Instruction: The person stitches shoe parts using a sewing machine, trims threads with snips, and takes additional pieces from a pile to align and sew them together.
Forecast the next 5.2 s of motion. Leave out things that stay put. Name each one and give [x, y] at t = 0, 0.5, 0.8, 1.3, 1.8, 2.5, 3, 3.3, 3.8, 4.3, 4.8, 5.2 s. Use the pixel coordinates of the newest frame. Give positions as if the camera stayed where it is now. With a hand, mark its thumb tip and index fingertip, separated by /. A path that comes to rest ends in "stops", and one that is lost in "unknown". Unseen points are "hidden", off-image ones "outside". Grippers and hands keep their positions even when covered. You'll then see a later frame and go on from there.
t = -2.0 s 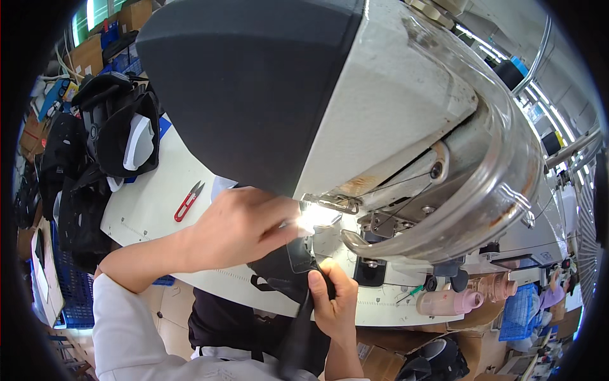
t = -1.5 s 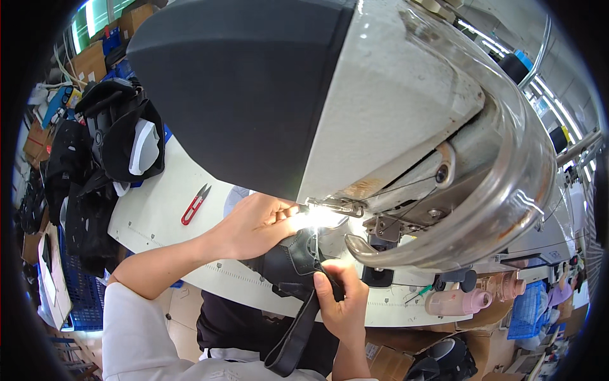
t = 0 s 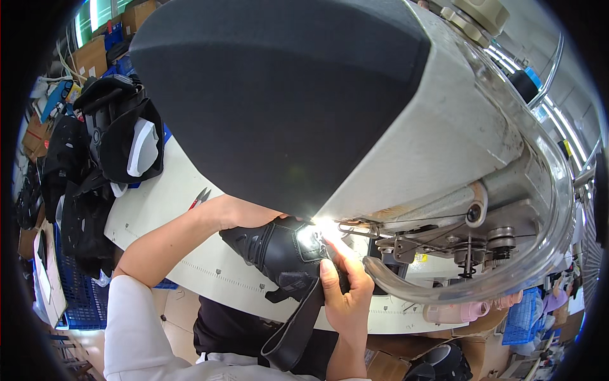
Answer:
black boot upper with pull strap: [281, 250] [290, 253] [301, 252] [307, 260] [301, 257] [290, 242] [282, 232] [285, 228] [293, 245] [289, 243] [303, 249] [280, 231]
left hand: [301, 200]/[300, 208] [285, 217]/[286, 209] [303, 282]/[311, 255] [302, 267]/[309, 243] [279, 253]/[295, 234] [290, 306]/[317, 252] [297, 282]/[304, 271] [287, 277]/[298, 266] [264, 259]/[275, 246] [264, 254]/[274, 242] [280, 268]/[290, 254] [308, 277]/[312, 262]
right hand: [325, 264]/[331, 242] [342, 254]/[342, 236] [339, 266]/[351, 251] [345, 277]/[350, 262] [343, 254]/[341, 241] [337, 263]/[334, 250] [355, 203]/[352, 195] [355, 213]/[352, 204] [351, 230]/[350, 224] [341, 224]/[342, 221] [348, 232]/[350, 231] [343, 226]/[345, 226]

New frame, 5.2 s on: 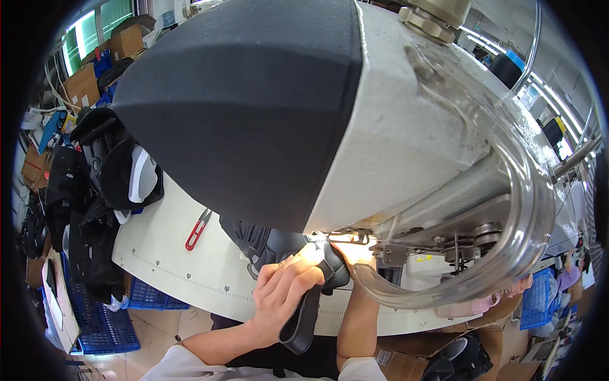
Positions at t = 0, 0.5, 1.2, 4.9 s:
black boot upper with pull strap: [282, 245] [280, 242] [296, 251] [297, 251]
left hand: [312, 287]/[315, 272] [308, 290]/[313, 271] [268, 258]/[280, 249] [277, 257]/[282, 246]
right hand: [344, 233]/[345, 232] [332, 235]/[335, 235] [330, 236]/[337, 239] unknown

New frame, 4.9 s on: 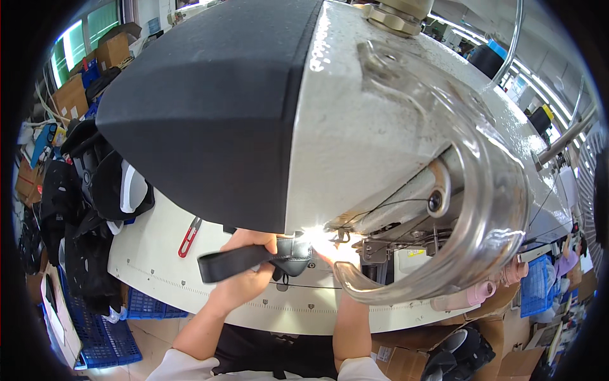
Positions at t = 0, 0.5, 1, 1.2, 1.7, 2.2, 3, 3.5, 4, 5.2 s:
black boot upper with pull strap: [288, 251] [285, 250] [284, 245] [287, 245] [289, 243] [288, 238] [190, 236] [272, 311] [276, 293] [270, 290]
left hand: [270, 258]/[273, 247] [268, 251]/[270, 238] [267, 247]/[270, 238] [268, 244]/[271, 233] [268, 240]/[271, 229] [270, 243]/[271, 238] [118, 209]/[97, 188] [266, 227]/[277, 238] [278, 213]/[282, 207] [284, 205]/[289, 198]

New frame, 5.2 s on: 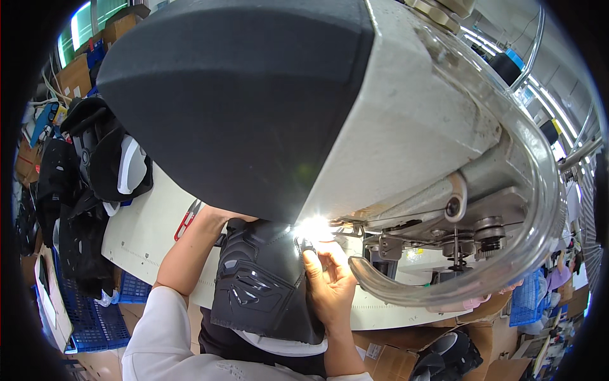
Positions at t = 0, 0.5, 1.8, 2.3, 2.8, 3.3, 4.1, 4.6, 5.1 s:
black boot upper with pull strap: [266, 281] [266, 278] [311, 299] [314, 303] [318, 305] [319, 298] [318, 304] [410, 337] hidden
red thread snips: [187, 220] [187, 220] [181, 234] [219, 329] [223, 320] [251, 258] [255, 273] [250, 259] [152, 203]
left hand: [285, 195]/[291, 188] [288, 184]/[295, 176] [176, 239]/[181, 227] [206, 329]/[213, 318] [212, 323]/[217, 311] [249, 259]/[259, 244] [245, 267]/[261, 249] [253, 267]/[262, 252] [103, 176]/[87, 159]
right hand: [304, 259]/[308, 252] [309, 251]/[314, 245] [291, 343]/[298, 320] [281, 350]/[277, 334] [284, 349]/[283, 345] [311, 356]/[302, 351] [368, 312]/[395, 304] [457, 347]/[466, 340] unknown

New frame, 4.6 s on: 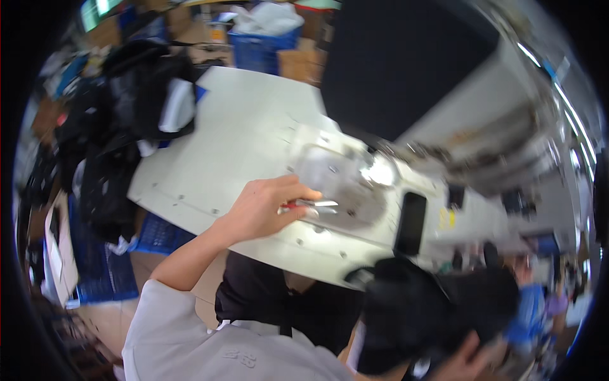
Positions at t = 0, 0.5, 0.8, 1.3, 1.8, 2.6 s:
red thread snips: [306, 205] [210, 142] stops
black boot upper with molded panel: [136, 57] [136, 57] [149, 61] [92, 52] [132, 209] [245, 237]
left hand: [304, 215]/[316, 201] [156, 110]/[143, 91] [131, 70]/[134, 46] unknown

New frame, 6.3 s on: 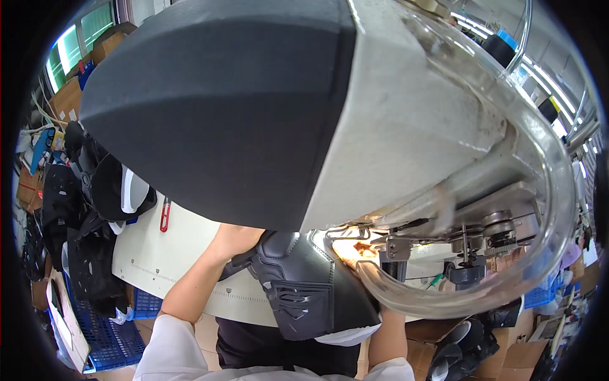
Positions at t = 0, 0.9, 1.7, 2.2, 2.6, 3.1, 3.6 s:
black boot upper with molded panel: [309, 281] [285, 273] [278, 272] [271, 266] [273, 268] [290, 271] [304, 272]
left hand: [274, 214]/[279, 204] [282, 341]/[276, 299] [272, 283]/[260, 235] [249, 255]/[250, 220] [257, 253]/[255, 220] [279, 281]/[267, 239] [319, 297]/[294, 263]
right hand: [351, 260]/[354, 247] [329, 248]/[330, 254] [318, 263]/[332, 245] [301, 263]/[323, 242] [305, 260]/[324, 235] [323, 266]/[330, 246] [341, 260]/[346, 250]

